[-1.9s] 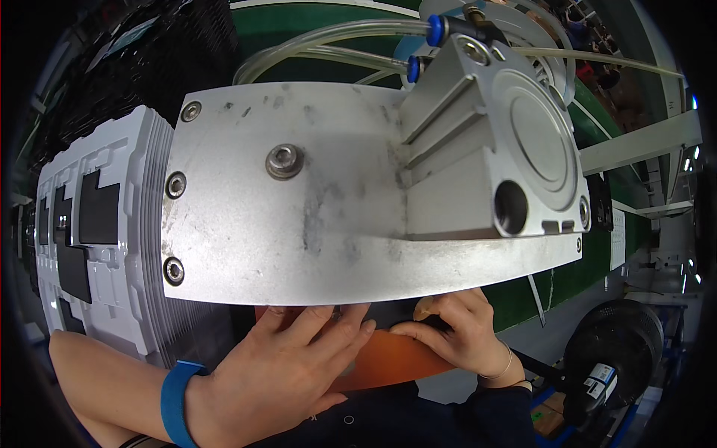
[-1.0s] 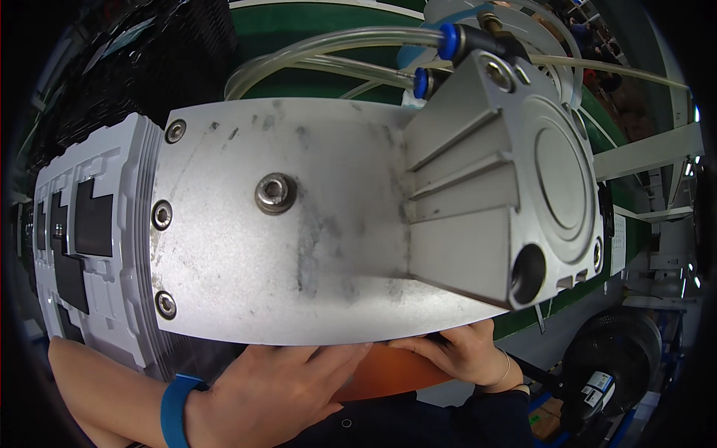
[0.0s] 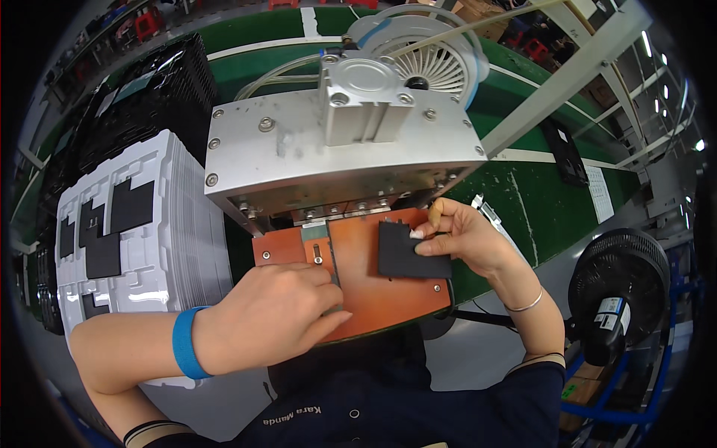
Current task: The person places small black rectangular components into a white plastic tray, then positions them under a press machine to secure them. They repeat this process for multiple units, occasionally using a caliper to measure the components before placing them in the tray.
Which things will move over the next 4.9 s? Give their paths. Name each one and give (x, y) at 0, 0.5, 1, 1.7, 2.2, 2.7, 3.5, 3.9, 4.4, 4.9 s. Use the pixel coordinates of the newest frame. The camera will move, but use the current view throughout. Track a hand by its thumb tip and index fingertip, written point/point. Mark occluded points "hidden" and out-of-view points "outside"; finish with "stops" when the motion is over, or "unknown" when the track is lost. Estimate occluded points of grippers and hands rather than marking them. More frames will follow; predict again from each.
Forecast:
black L-shaped component: (408, 254) (381, 300) (167, 341) (79, 315) (72, 315) stops
black L-shaped component: (103, 254) (103, 254) (103, 254) (106, 248) (102, 247) (401, 263) (360, 280) (370, 277) (360, 251) (361, 252)
left hand: (341, 320)/(326, 309) (373, 305)/(368, 310) (149, 355)/(147, 349) (71, 318)/(61, 309) (68, 314)/(56, 285) (231, 380)/(204, 316) (333, 364)/(349, 300) (337, 368)/(347, 300) (339, 348)/(344, 277) (340, 349)/(343, 282)
right hand: (419, 250)/(435, 230) (403, 247)/(406, 236) (403, 230)/(404, 210) (130, 265)/(111, 239) (131, 259)/(105, 239) (428, 287)/(420, 262) (371, 265)/(349, 247) (384, 289)/(379, 259) (375, 277)/(377, 252) (375, 281)/(383, 258)

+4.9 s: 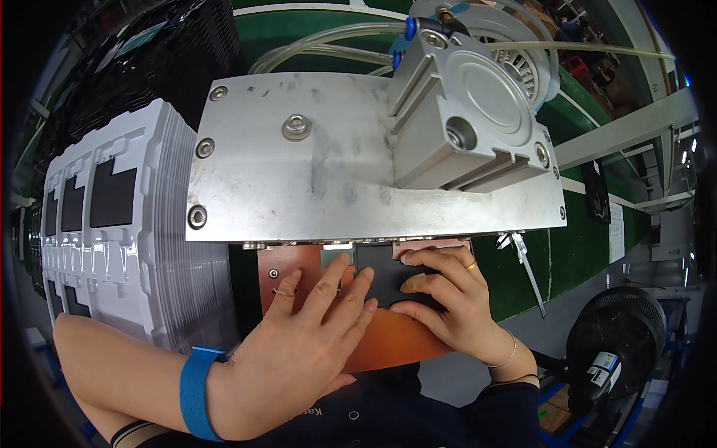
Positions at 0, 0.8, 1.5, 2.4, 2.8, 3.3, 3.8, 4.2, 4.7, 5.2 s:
black L-shaped component: (54, 300) (54, 300) (54, 300) (54, 300) (54, 300) (45, 298) (45, 319) (77, 306) (92, 292) hidden
black L-shaped component: (387, 277) (397, 286) (95, 299) (124, 322) (124, 322) (131, 299) (48, 216) (53, 227) (62, 210) hidden
white plastic tray: (99, 235) (99, 235) (99, 235) (106, 240) (103, 246) (103, 206) (41, 245) (65, 261) (70, 249) (55, 271)
black L-shaped component: hidden hidden hidden hidden hidden hidden (102, 218) (102, 218) (102, 218) (132, 171)
left hand: (345, 378)/(361, 309) (357, 370)/(377, 320) (86, 306)/(97, 287) (55, 249)/(57, 251) (43, 240)/(47, 247) unknown
right hand: (395, 309)/(410, 287) (405, 307)/(416, 285) (357, 369)/(360, 335) (199, 386)/(158, 353) (203, 382)/(162, 355) (209, 382)/(165, 368) (206, 373)/(166, 364) (207, 380)/(167, 366) (214, 372)/(173, 348) (150, 188)/(168, 138)

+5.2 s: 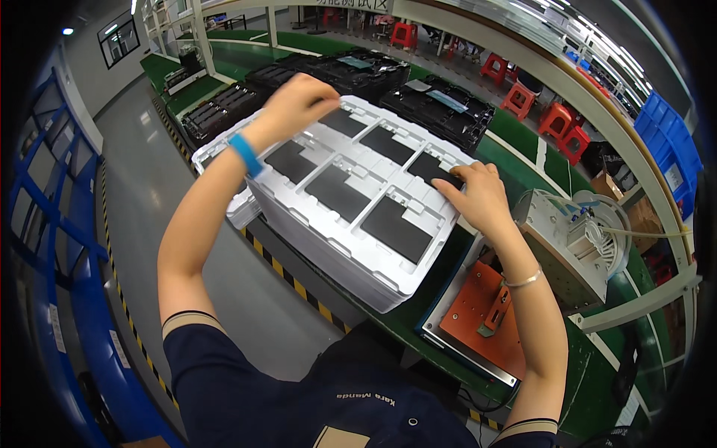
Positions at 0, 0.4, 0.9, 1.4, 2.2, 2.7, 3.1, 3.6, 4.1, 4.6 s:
black L-shaped component: (432, 170) (426, 164) (516, 308) (511, 325) (502, 327) (509, 319) (510, 312) (508, 318) (510, 313) (523, 332)
black L-shaped component: (343, 122) (347, 128) (385, 171) (378, 162) stops
left hand: (328, 105)/(329, 99) (373, 113)/(357, 115) (417, 152)/(395, 153) (456, 357)/(491, 331) (440, 366)/(483, 337) (454, 365)/(489, 328) (457, 356)/(492, 322) (459, 355)/(491, 324) (463, 352)/(495, 324) (495, 331)/(486, 321)
right hand: (437, 188)/(454, 175) (425, 182)/(446, 164) (515, 323)/(526, 303) (510, 327)/(515, 319) (502, 327)/(504, 308) (499, 345)/(513, 326) (502, 338)/(515, 321) (501, 340)/(514, 325) (504, 337)/(516, 322) (520, 343)/(534, 331)

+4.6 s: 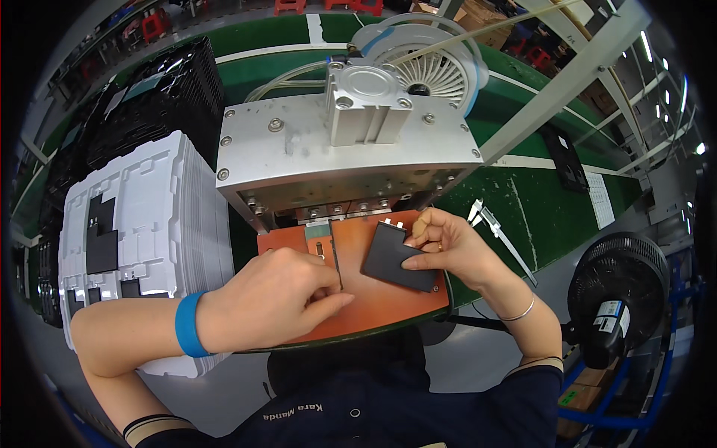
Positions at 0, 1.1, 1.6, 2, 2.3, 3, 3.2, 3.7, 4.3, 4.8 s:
black L-shaped component: (395, 259) (331, 377) (44, 227) (78, 225) stops
black L-shaped component: (102, 252) (102, 252) (102, 252) (102, 252) (100, 250) (384, 271) (362, 271) (357, 277) (366, 275) (360, 250)
left hand: (344, 304)/(327, 297) (318, 385)/(270, 384) (42, 210)/(46, 230) (72, 212)/(67, 221) (97, 234)/(92, 210) (214, 338)/(207, 272) (320, 372)/(333, 314) (329, 368)/(348, 306) (333, 369)/(347, 302) (335, 350)/(344, 278)
right hand: (406, 268)/(413, 241) (397, 240)/(404, 213) (369, 245)/(368, 238) (125, 259)/(113, 226) (117, 267)/(105, 238) (401, 295)/(393, 264) (374, 281)/(365, 250) (369, 272)/(354, 244) (384, 307)/(381, 273) (377, 280)/(380, 254)

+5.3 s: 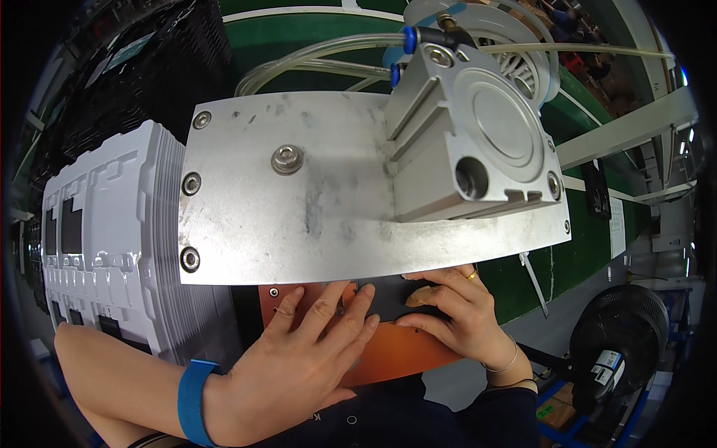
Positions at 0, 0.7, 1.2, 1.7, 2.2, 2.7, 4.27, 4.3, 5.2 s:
black L-shaped component: (389, 298) (393, 301) (395, 307) (395, 309) (396, 308) (394, 297) (415, 361) (415, 358) (404, 350)
silver digital caliper: (531, 274) (531, 274) (531, 274) (531, 274) (531, 274) (531, 274) (518, 255) (516, 252) (503, 329)
left hand: (350, 397)/(365, 327) (349, 395)/(367, 326) (348, 396)/(368, 328) (348, 398)/(368, 330) (346, 396)/(367, 329) (358, 394)/(378, 332) (413, 379)/(417, 340) (413, 375)/(417, 334) (407, 361)/(402, 343)
right hand: (402, 325)/(417, 305) (400, 328)/(420, 309) (401, 327)/(421, 309) (401, 327)/(419, 311) (403, 327)/(423, 311) (407, 323)/(419, 302) (520, 266)/(530, 249) (517, 265)/(526, 250) (491, 346)/(525, 315)

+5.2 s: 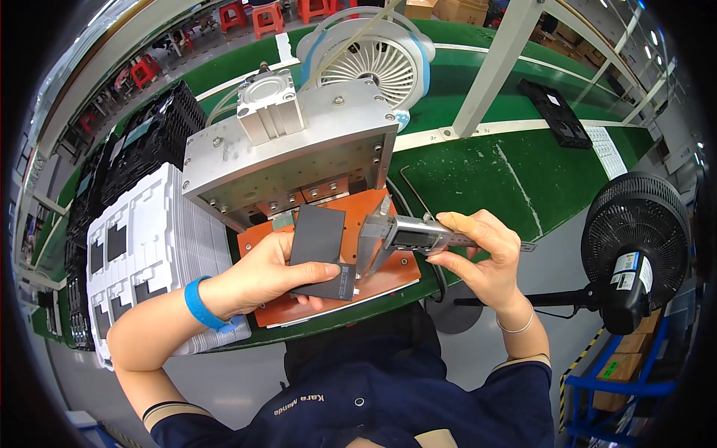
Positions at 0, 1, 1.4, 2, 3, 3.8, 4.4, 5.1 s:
black L-shaped component: (319, 252) (318, 249) (316, 248) (319, 243) (163, 209) (161, 213) stops
black L-shaped component: (117, 243) (117, 243) (117, 243) (117, 243) (117, 243) (116, 245) (85, 171) (359, 247)
black L-shaped component: (120, 308) (120, 308) (120, 308) (120, 308) (120, 308) (137, 316) (117, 284) (136, 235)
silver digital caliper: (431, 237) (428, 238) (424, 251) (416, 243) (498, 197) (484, 209) stops
left hand: (334, 270)/(339, 265) (333, 267)/(338, 261) (333, 261)/(337, 256) (332, 263)/(338, 255) (152, 221)/(158, 196) (140, 293)/(133, 295) (114, 249)/(115, 253) (128, 197)/(144, 184)
right hand: (429, 259)/(439, 214) (425, 258)/(437, 217) (426, 269)/(436, 229) (430, 264)/(444, 223) (488, 197)/(496, 186) (130, 238)/(128, 216) (94, 181)/(85, 162) (377, 245)/(370, 226)

